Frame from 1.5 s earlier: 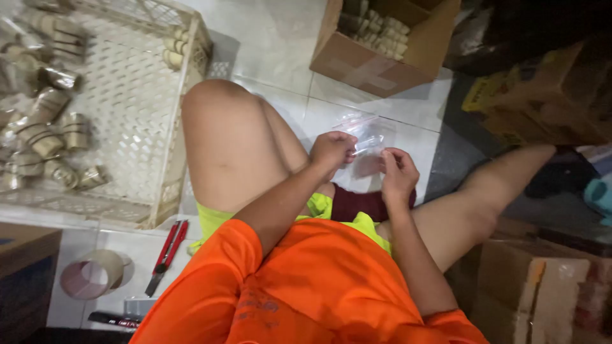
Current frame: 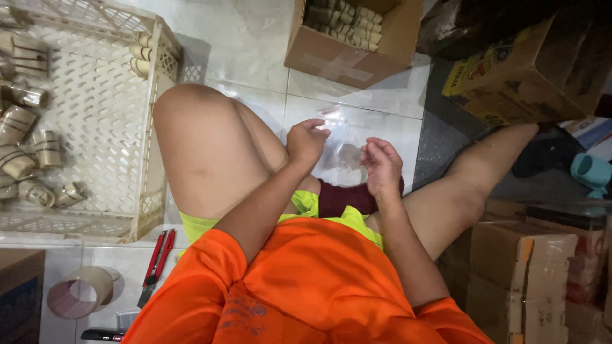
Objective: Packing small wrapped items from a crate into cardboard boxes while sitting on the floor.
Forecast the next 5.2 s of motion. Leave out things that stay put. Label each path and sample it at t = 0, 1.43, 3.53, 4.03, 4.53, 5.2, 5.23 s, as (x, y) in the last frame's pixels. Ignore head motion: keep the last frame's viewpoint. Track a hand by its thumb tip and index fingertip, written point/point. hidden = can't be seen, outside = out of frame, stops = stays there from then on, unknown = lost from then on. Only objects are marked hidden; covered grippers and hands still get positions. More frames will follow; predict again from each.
clear plastic wrapper: (335, 134) (345, 168) (195, 155) (185, 166) (221, 182) (206, 157) (206, 157)
clear plastic wrapper: hidden hidden (214, 179) (216, 190) (227, 208) (222, 177) (222, 177)
left hand: (325, 131)/(323, 124) (351, 159)/(352, 140) (202, 176)/(190, 170) (192, 188)/(189, 179) (208, 170)/(196, 165) (203, 157)/(149, 129) (206, 156)/(157, 127)
right hand: (371, 143)/(372, 138) (370, 149)/(388, 128) (540, 78)/(551, 64) (581, 80)/(599, 77) unknown

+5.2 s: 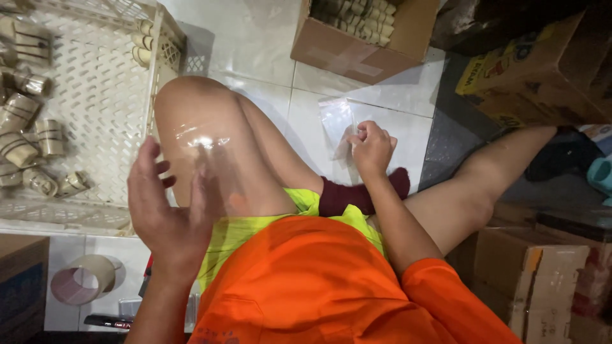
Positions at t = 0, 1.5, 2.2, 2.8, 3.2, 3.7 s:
clear plastic wrapper: (339, 129) (344, 128) (354, 133) (361, 134) (371, 134) (371, 141)
left hand: (200, 166)/(150, 139) (340, 150)/(329, 133) (352, 128)/(347, 123) (359, 131)/(352, 131) (345, 131)/(335, 129) (363, 130)/(365, 118)
right hand: (349, 138)/(360, 130) (350, 138)/(355, 135) (367, 138)/(364, 135) (366, 135)/(370, 128) (410, 127)/(415, 120) (371, 139)/(382, 123)

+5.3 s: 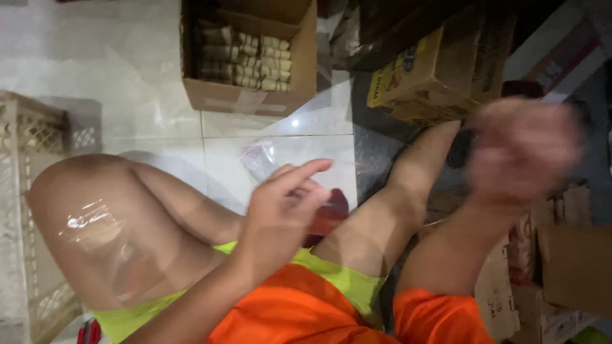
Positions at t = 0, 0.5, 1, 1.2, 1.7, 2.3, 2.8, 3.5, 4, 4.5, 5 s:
cream bundle with dark bands: (9, 150) (9, 150) (9, 150) (9, 150) (2, 155) outside outside (56, 296) (97, 292) (109, 301) (122, 284)
clear plastic wrapper: (311, 196) (132, 254) outside outside outside outside outside (58, 275) (83, 278) (109, 288) (126, 275)
left hand: (321, 192)/(327, 164) outside outside outside outside outside outside (23, 279)/(69, 235) (78, 293)/(106, 247) (111, 294)/(137, 254) (123, 301)/(130, 263)

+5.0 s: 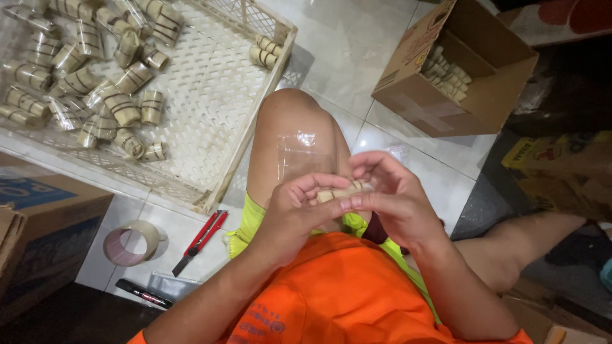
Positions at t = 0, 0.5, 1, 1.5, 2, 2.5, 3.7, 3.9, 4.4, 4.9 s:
cream bundle with dark bands: (342, 194) (332, 196) (339, 197) (343, 199) (336, 196) (337, 198) (343, 200) (333, 195) (215, 121) hidden
clear plastic wrapper: (339, 189) (332, 189) (338, 195) (342, 198) (335, 195) (336, 197) (342, 200) (331, 195) (213, 121) hidden
left hand: (351, 205)/(348, 183) (349, 204)/(343, 179) (338, 193)/(336, 178) (341, 185)/(341, 175) (339, 195)/(335, 179) (333, 196)/(333, 180) (355, 211)/(351, 183) (338, 196)/(334, 177) (199, 136)/(216, 133) (287, 181)/(272, 154)
right hand: (350, 200)/(357, 166) (342, 189)/(347, 185) (345, 213)/(365, 197) (339, 212)/(346, 187) (337, 212)/(353, 170) (342, 209)/(361, 195) (346, 214)/(366, 145) (342, 201)/(361, 140) (340, 177)/(352, 149) (308, 172)/(316, 168)

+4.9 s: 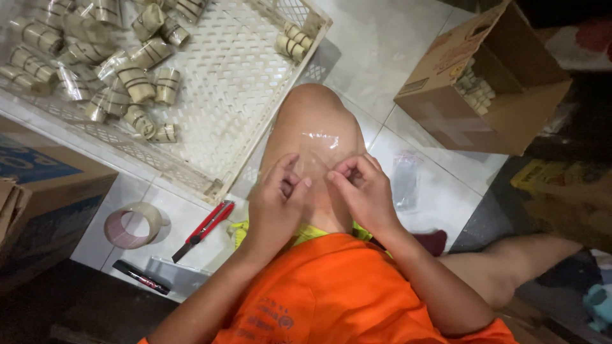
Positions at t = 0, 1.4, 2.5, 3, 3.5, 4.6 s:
cream bundle with dark bands: (291, 48) (349, 85) (383, 206) (371, 214) (366, 206) (363, 205)
clear plastic wrapper: (318, 162) (293, 152) (365, 215) (366, 213) (366, 206) (362, 205)
left hand: (307, 183)/(295, 153) (274, 126)/(292, 119) (386, 206)/(386, 192) (382, 203)/(385, 198) (389, 222)/(382, 195) (374, 193)/(372, 179)
right hand: (329, 175)/(338, 172) (358, 97)/(353, 69) (380, 231)/(399, 213) (394, 219)/(406, 221) (382, 223)/(381, 191) (365, 214)/(380, 191)

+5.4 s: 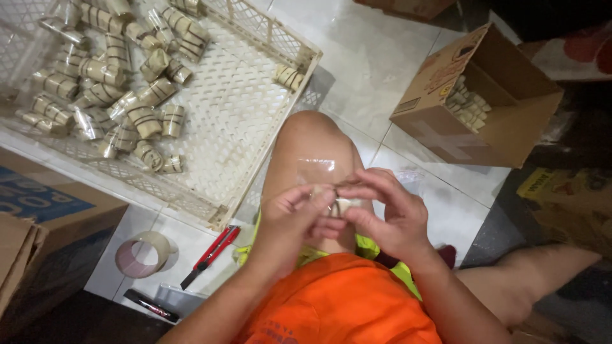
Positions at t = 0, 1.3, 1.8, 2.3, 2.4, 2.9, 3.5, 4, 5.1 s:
cream bundle with dark bands: (337, 204) (234, 98) stops
cream bundle with dark bands: (290, 77) (290, 77) (313, 93) (346, 114) (365, 141) (393, 214) (402, 233) (397, 233) (387, 239)
clear plastic wrapper: (337, 204) (234, 98) stops
clear plastic wrapper: (317, 174) (317, 174) (306, 188) (302, 165) (311, 167) (365, 205) (384, 234) (390, 232) (383, 238)
left hand: (327, 193)/(331, 190) (310, 197)/(274, 154) (304, 188)/(303, 190) (293, 172)/(298, 159) (302, 171)/(311, 157) (365, 194)/(379, 188) (401, 229)/(400, 212) (401, 232)/(398, 216) (410, 246)/(401, 228)
right hand: (343, 218)/(359, 168) (312, 154)/(324, 149) (282, 75)/(275, 67) (352, 120)/(336, 88) (368, 146)/(358, 113) (389, 231)/(418, 214) (431, 251)/(429, 197) (404, 258)/(416, 249) (404, 241)/(405, 232)

